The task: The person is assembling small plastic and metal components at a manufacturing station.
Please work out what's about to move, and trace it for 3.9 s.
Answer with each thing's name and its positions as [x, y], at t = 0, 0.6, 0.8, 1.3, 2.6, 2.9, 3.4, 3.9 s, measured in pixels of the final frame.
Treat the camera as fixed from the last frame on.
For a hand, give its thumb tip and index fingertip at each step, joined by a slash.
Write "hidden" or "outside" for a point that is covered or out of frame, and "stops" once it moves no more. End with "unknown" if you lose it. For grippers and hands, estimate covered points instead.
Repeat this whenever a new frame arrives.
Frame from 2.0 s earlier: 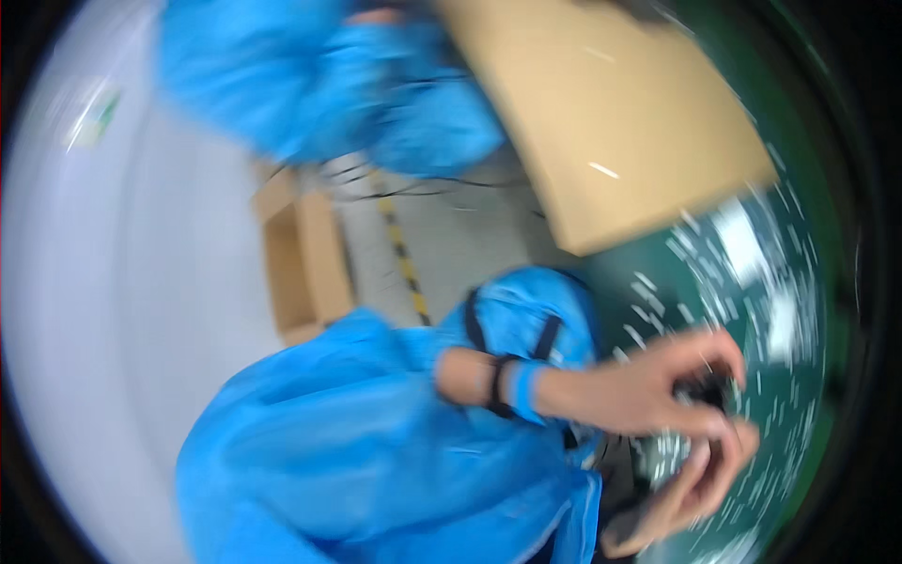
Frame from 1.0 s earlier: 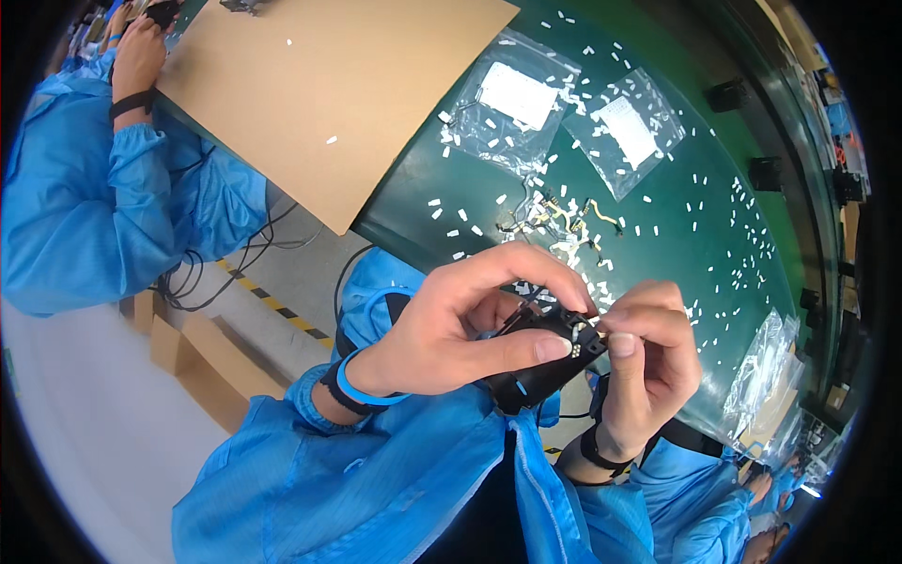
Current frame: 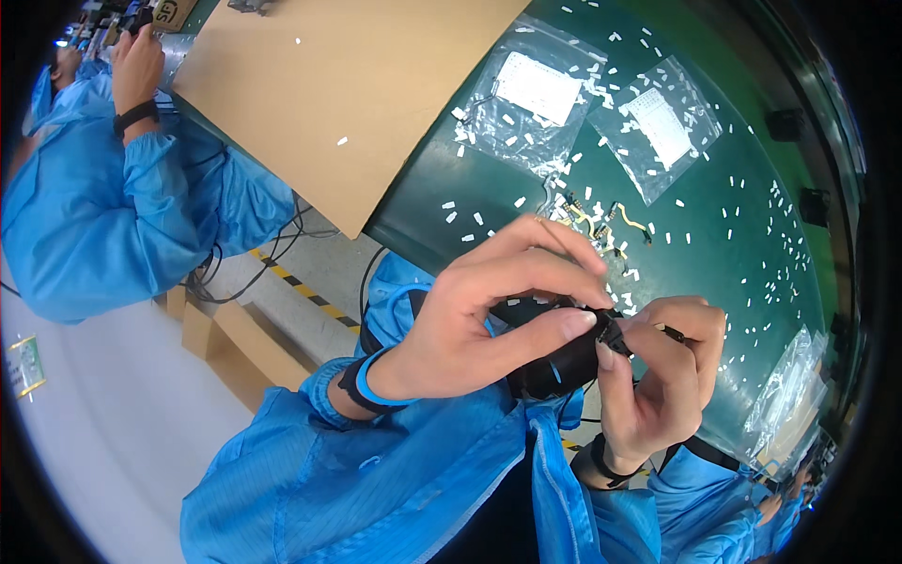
black plastic housing: [557, 352] [586, 326] [566, 323] [551, 292] [621, 258] [578, 224] [603, 248] [594, 229]
short yellow and black wire: [665, 333] [664, 334] hidden hidden [632, 318] [607, 287] [616, 289] [599, 288]
left hand: [575, 341]/[597, 304] [569, 345]/[583, 309] [531, 334]/[536, 295] [484, 268]/[488, 256] [568, 301]/[584, 289] [553, 311]/[574, 291] [560, 318]/[572, 294] [568, 302]/[577, 292]
right hand: [592, 350]/[621, 324] [597, 341]/[614, 317] [567, 353]/[581, 323] [573, 338]/[597, 314] [638, 369]/[705, 365] [603, 315]/[629, 305] [607, 311]/[618, 307] [601, 307]/[624, 299]

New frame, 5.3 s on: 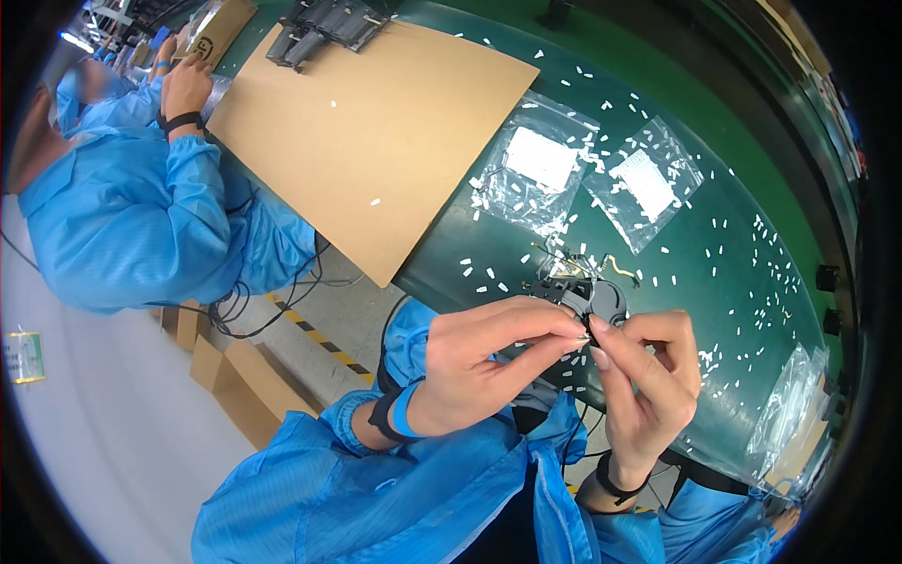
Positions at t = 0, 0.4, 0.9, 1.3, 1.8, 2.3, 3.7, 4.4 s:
black plastic housing: [585, 305] [563, 308] [638, 343] [687, 367] [746, 137] [805, 215] stops
left hand: [569, 339]/[573, 321] [559, 328]/[557, 318] [600, 346]/[605, 326] [651, 418]/[666, 397] [520, 314]/[467, 331] [528, 293]/[480, 317] [568, 300]/[528, 320] [563, 305]/[518, 328]
right hand: [589, 356]/[599, 318] [594, 341]/[595, 314] [628, 329]/[630, 316] [688, 384]/[690, 355] [756, 133]/[762, 131] [838, 357]/[845, 355] [772, 465]/[771, 464] [764, 465]/[767, 463]

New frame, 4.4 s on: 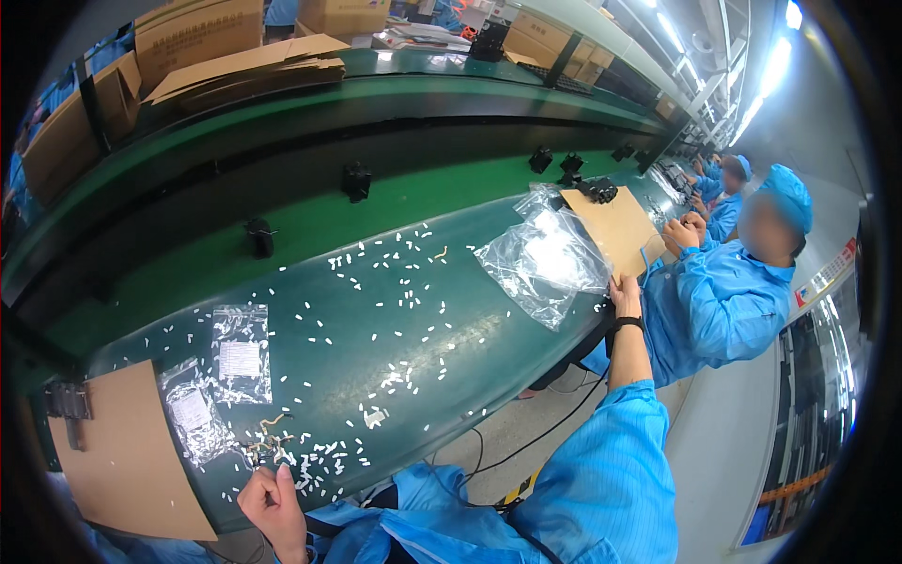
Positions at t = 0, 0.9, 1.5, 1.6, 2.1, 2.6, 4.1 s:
black plastic housing: hidden [587, 198] [590, 163] [587, 156] [399, 397] [363, 400] [115, 427]
left hand: [279, 467]/[273, 501] [403, 462]/[411, 411] [390, 466]/[405, 436] [393, 468]/[408, 434] [409, 369]/[408, 352] [379, 375]/[376, 357] [125, 437]/[96, 426]
right hand: [623, 273]/[624, 268] [602, 199]/[603, 191] [597, 161]/[597, 160] [597, 162]/[594, 160] [500, 409]/[483, 394] [575, 195]/[599, 181] [465, 189]/[446, 156]

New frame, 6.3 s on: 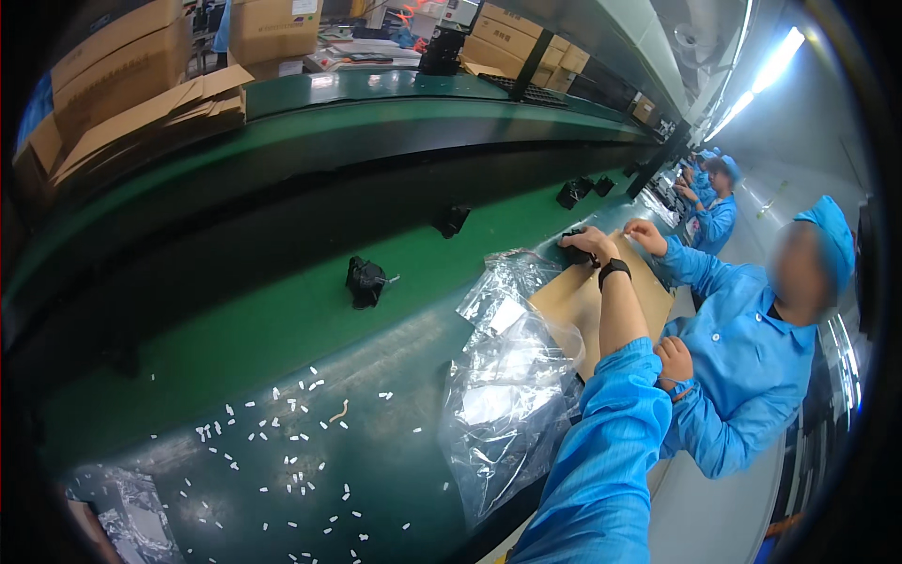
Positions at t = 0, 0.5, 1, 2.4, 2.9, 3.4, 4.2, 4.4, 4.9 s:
black plastic housing: [579, 247] [629, 241] [132, 559] hidden hidden hidden hidden hidden hidden
right hand: [561, 242]/[576, 234] [611, 220]/[605, 202] unknown

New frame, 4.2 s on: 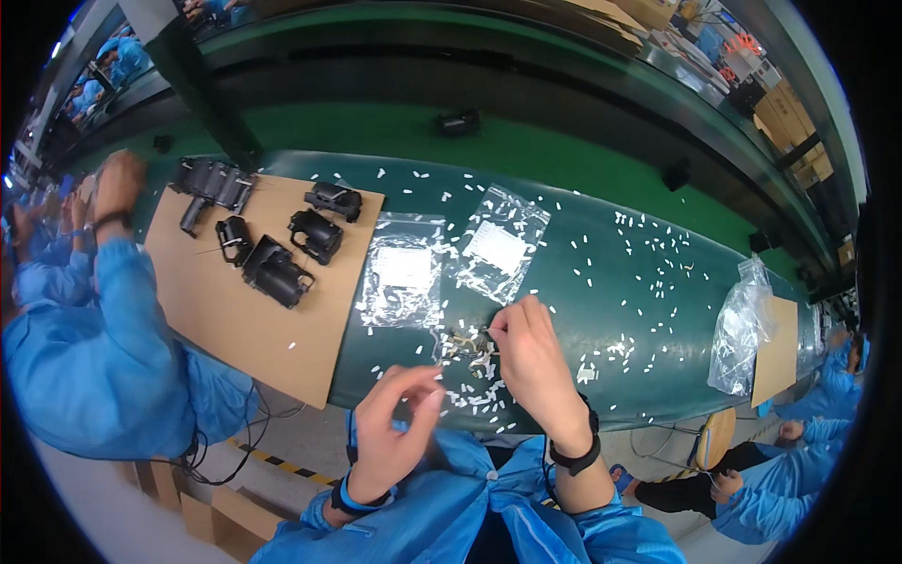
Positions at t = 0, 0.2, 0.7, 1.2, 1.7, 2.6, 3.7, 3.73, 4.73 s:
black plastic housing: [276, 274] [276, 274] [276, 274] [276, 274] [276, 274] [276, 274] [276, 274] [276, 274] [271, 351]
short yellow and black wire: [486, 336] [474, 344] hidden hidden hidden [446, 425] hidden hidden [440, 469]
left hand: [431, 396]/[434, 373] [466, 371]/[455, 335] [512, 362]/[513, 339] [501, 349]/[503, 327] [499, 346]/[499, 328] [433, 430]/[432, 419] [263, 333]/[261, 333] [270, 318]/[268, 323] [267, 358]/[261, 346]
right hand: [507, 336]/[506, 328] [488, 351]/[493, 343] [532, 336]/[529, 341] [519, 316]/[515, 317] [517, 327]/[517, 321] [459, 428]/[456, 415] [481, 446]/[479, 444] [478, 453]/[476, 451] [459, 469]/[460, 466]

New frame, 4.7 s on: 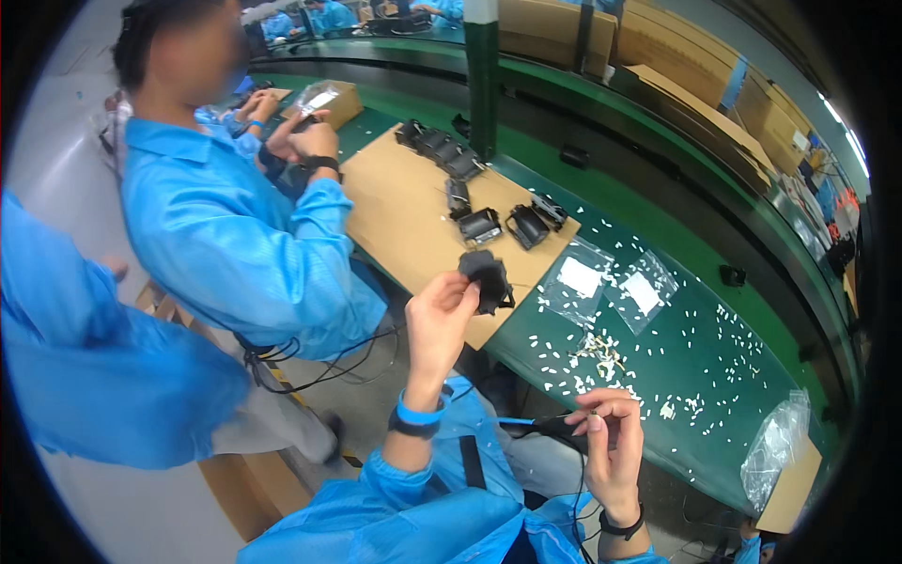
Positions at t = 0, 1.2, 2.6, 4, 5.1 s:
black plastic housing: [485, 282] [569, 371] [597, 375] [606, 363] [563, 377]
short yellow and black wire: [581, 417] [625, 400] [641, 402] [632, 388] [636, 432]
left hand: [472, 288]/[469, 278] [538, 372]/[545, 370] [583, 436]/[568, 334] [583, 355]/[602, 340] [516, 386]/[542, 327]
right hand: [594, 422]/[598, 418] [628, 401]/[628, 399] [649, 393]/[640, 391] [649, 386]/[650, 383] [627, 439]/[650, 432]

